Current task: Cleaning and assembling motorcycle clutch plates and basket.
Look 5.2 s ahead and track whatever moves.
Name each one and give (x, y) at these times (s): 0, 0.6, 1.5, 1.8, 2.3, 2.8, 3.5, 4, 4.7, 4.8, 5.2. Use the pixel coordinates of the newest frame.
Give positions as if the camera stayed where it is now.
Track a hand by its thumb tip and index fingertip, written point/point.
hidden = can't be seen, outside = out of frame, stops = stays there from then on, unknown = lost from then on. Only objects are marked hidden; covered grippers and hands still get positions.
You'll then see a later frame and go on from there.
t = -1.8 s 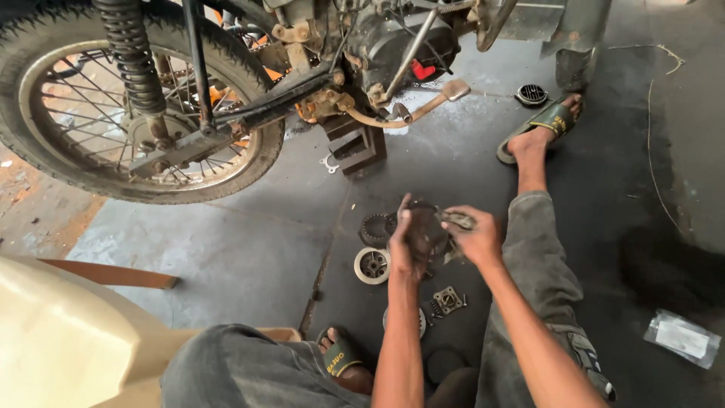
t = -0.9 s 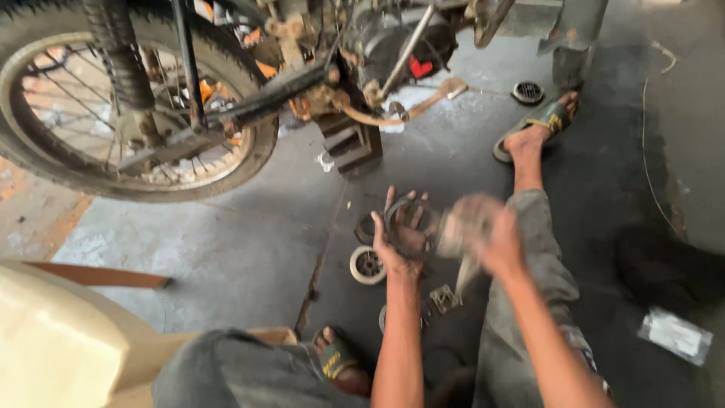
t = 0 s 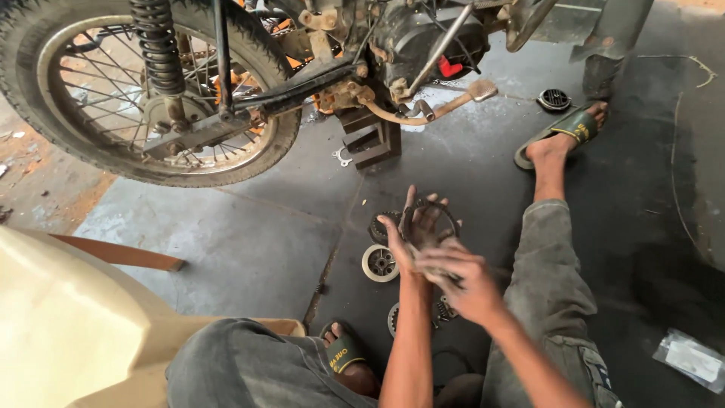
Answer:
dirty grey cloth rag: (436, 266) (454, 242) (468, 216) (470, 202) (417, 291) (462, 298) (468, 279) (484, 261) (456, 217) (463, 213) (469, 228)
dark clutch plate ring: (431, 228) (429, 230) (450, 239) (436, 250) (423, 251) (389, 257) (401, 258) stops
round clutch pressure plate with four posts: (404, 320) (404, 320) (404, 320) (404, 320) (404, 320) (404, 320) (426, 299) (452, 236) (432, 231) (432, 231) (435, 225)
left hand: (377, 218)/(414, 188) (397, 210)/(415, 187) (404, 214)/(440, 191) (402, 216)/(450, 199) (393, 231)/(422, 219) (386, 258)/(379, 250) (400, 299)/(393, 292) (405, 229)/(422, 213) (416, 215)/(438, 182) (425, 215)/(443, 183) (438, 213)/(445, 180)
right hand: (428, 276)/(418, 263) (466, 251)/(457, 236) (471, 205)/(477, 199) (468, 198)/(471, 182) (428, 302)/(415, 296) (459, 284)/(458, 273) (474, 260)/(475, 260) (503, 236)/(494, 239) (449, 222)/(446, 203) (455, 216)/(453, 198) (457, 226)/(455, 213)

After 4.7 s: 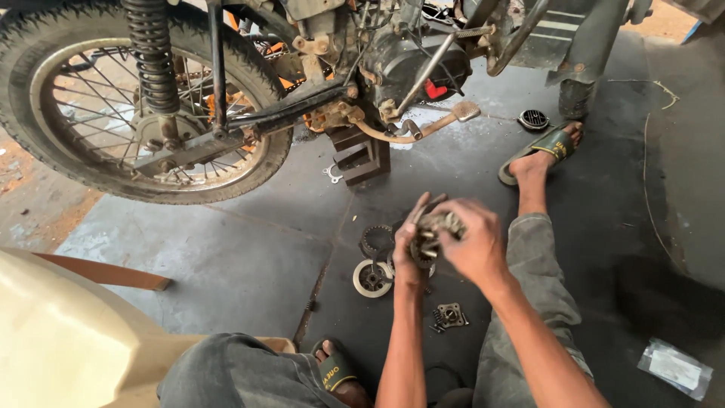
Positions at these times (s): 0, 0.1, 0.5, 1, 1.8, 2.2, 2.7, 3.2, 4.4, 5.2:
dirty grey cloth rag: (444, 226) (451, 222) (457, 236) (451, 241) (450, 238) (450, 228) (442, 231) (470, 213) (447, 231) (457, 228)
round clutch pressure plate with four posts: (425, 236) (424, 236) (427, 229) (447, 234) (439, 227) (439, 224) (437, 242) (443, 235) (439, 241) (453, 233)
left hand: (406, 224)/(426, 192) (415, 224)/(432, 193) (427, 222)/(433, 190) (429, 228)/(440, 197) (426, 226)/(429, 191) (431, 226)/(424, 194) (412, 218)/(418, 203) (407, 218)/(422, 195) (400, 229)/(424, 192) (423, 229)/(427, 195)
right hand: (438, 230)/(435, 212) (443, 225)/(441, 207) (445, 235)/(443, 222) (443, 220)/(452, 218) (437, 230)/(451, 226) (437, 226)/(436, 220) (427, 233)/(428, 229) (472, 193)/(481, 188) (437, 233)/(442, 216) (441, 221)/(445, 213)

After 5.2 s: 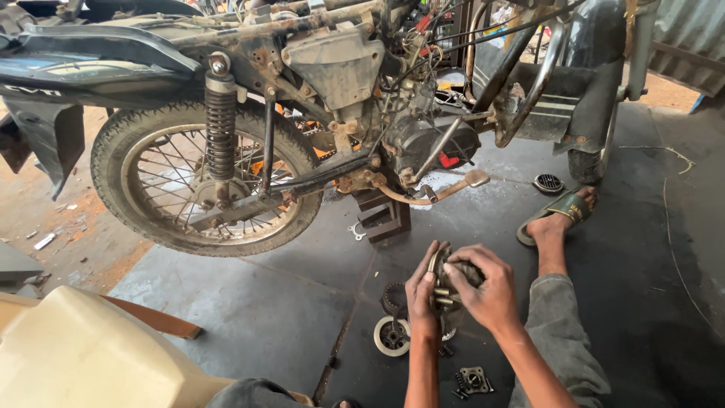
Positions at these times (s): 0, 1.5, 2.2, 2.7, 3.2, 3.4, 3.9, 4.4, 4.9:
dirty grey cloth rag: (464, 273) (466, 289) (465, 292) (463, 281) (475, 297) (518, 288) (442, 274) (447, 282) (508, 266)
round clutch pressure plate with four posts: (442, 278) (449, 276) (448, 284) (446, 278) (430, 277) (428, 278) (425, 282) (431, 288) (432, 277)
left hand: (432, 274)/(436, 241) (443, 273)/(450, 244) (446, 279)/(449, 251) (444, 275)/(444, 248) (410, 260)/(425, 241) (398, 265)/(422, 236) (408, 270)/(425, 246) (414, 266)/(435, 247) (399, 260)/(427, 233)
right hand: (449, 266)/(453, 259) (465, 262)/(461, 262) (455, 269)/(456, 268) (458, 266)/(458, 263) (482, 265)/(481, 267) (536, 240)/(539, 243) (433, 269)/(432, 263) (438, 274)/(436, 269) (530, 217)/(534, 217)

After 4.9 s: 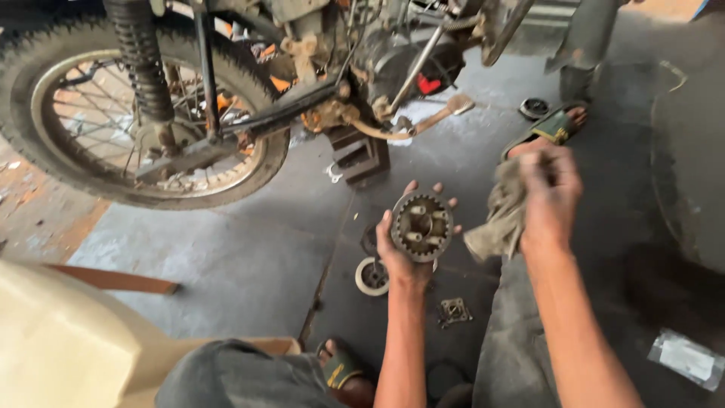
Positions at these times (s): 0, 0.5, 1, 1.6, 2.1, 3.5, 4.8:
dirty grey cloth rag: (503, 210) (457, 239) (470, 231) (472, 222) (482, 232) (511, 209) (483, 238)
round clutch pressure plate with four posts: (421, 227) (421, 227) (425, 225) (442, 219) (452, 224) (459, 224) (451, 227)
left hand: (386, 210)/(416, 179) (383, 214)/(413, 183) (395, 218)/(423, 177) (425, 209)/(444, 180) (453, 231)/(456, 187) (434, 201)/(463, 177) (431, 210)/(454, 187)
right hand: (529, 154)/(534, 155) (449, 211)/(440, 197) (467, 201)/(461, 188) (464, 223)/(459, 199) (465, 217)/(469, 210) (492, 207)/(492, 188) (469, 246)/(486, 210)

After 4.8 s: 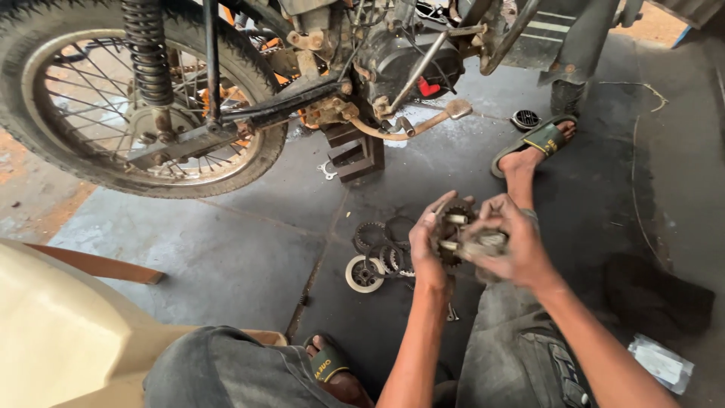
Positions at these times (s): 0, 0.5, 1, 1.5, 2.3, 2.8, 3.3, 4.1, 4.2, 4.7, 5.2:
dirty grey cloth rag: (484, 245) (478, 219) (471, 227) (475, 231) (496, 238) (439, 246) (478, 273) (485, 278) (499, 288) (468, 271) (455, 260)
round clutch pressure plate with four posts: (453, 232) (450, 227) (443, 231) (448, 231) (445, 232) (440, 228) (422, 227) stops
left hand: (435, 215)/(457, 194) (424, 210)/(451, 185) (417, 214)/(442, 187) (419, 212)/(446, 189) (410, 212)/(446, 185) (414, 213)/(444, 194) (395, 208)/(416, 186) (389, 208)/(408, 182) (390, 207)/(408, 182) (387, 210)/(412, 180) (399, 215)/(417, 182)
right hand: (469, 252)/(488, 217) (472, 221)/(470, 204) (456, 225)/(492, 208) (470, 230)/(495, 208) (499, 210)/(505, 202) (433, 267)/(428, 255) (483, 255)/(492, 252) (481, 285)/(498, 276) (486, 274)/(493, 267) (458, 258)/(457, 244) (443, 265)/(455, 234)

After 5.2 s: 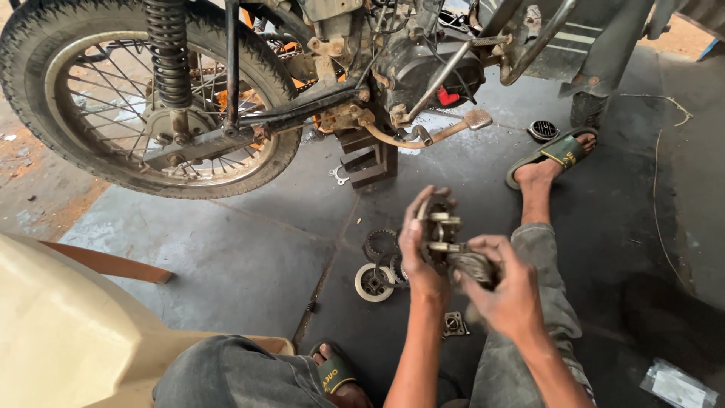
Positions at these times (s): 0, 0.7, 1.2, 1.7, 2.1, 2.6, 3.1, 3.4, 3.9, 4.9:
dirty grey cloth rag: (472, 270) (477, 280) (477, 281) (496, 282) (481, 273) (490, 260) (484, 283) (506, 258) (483, 277) (480, 266)
round clutch pressure plate with four posts: (437, 232) (451, 234) (451, 233) (444, 232) (448, 232) (458, 237) (454, 236) (449, 232) (456, 232) (443, 231)
left hand: (418, 221)/(436, 187) (430, 224)/(448, 187) (437, 229)/(447, 189) (411, 226)/(437, 188) (426, 224)/(442, 189) (444, 229)/(460, 193) (436, 234)/(449, 193) (417, 227)/(439, 189) (439, 229)/(452, 192) (410, 231)/(413, 189)
right hand: (460, 274)/(473, 242) (471, 257)/(474, 248) (466, 273)/(462, 254) (492, 258)/(486, 243) (468, 262)/(502, 244) (482, 254)/(509, 238) (480, 282)/(509, 263) (490, 260)/(497, 245) (477, 278)/(500, 262) (481, 265)/(498, 261)

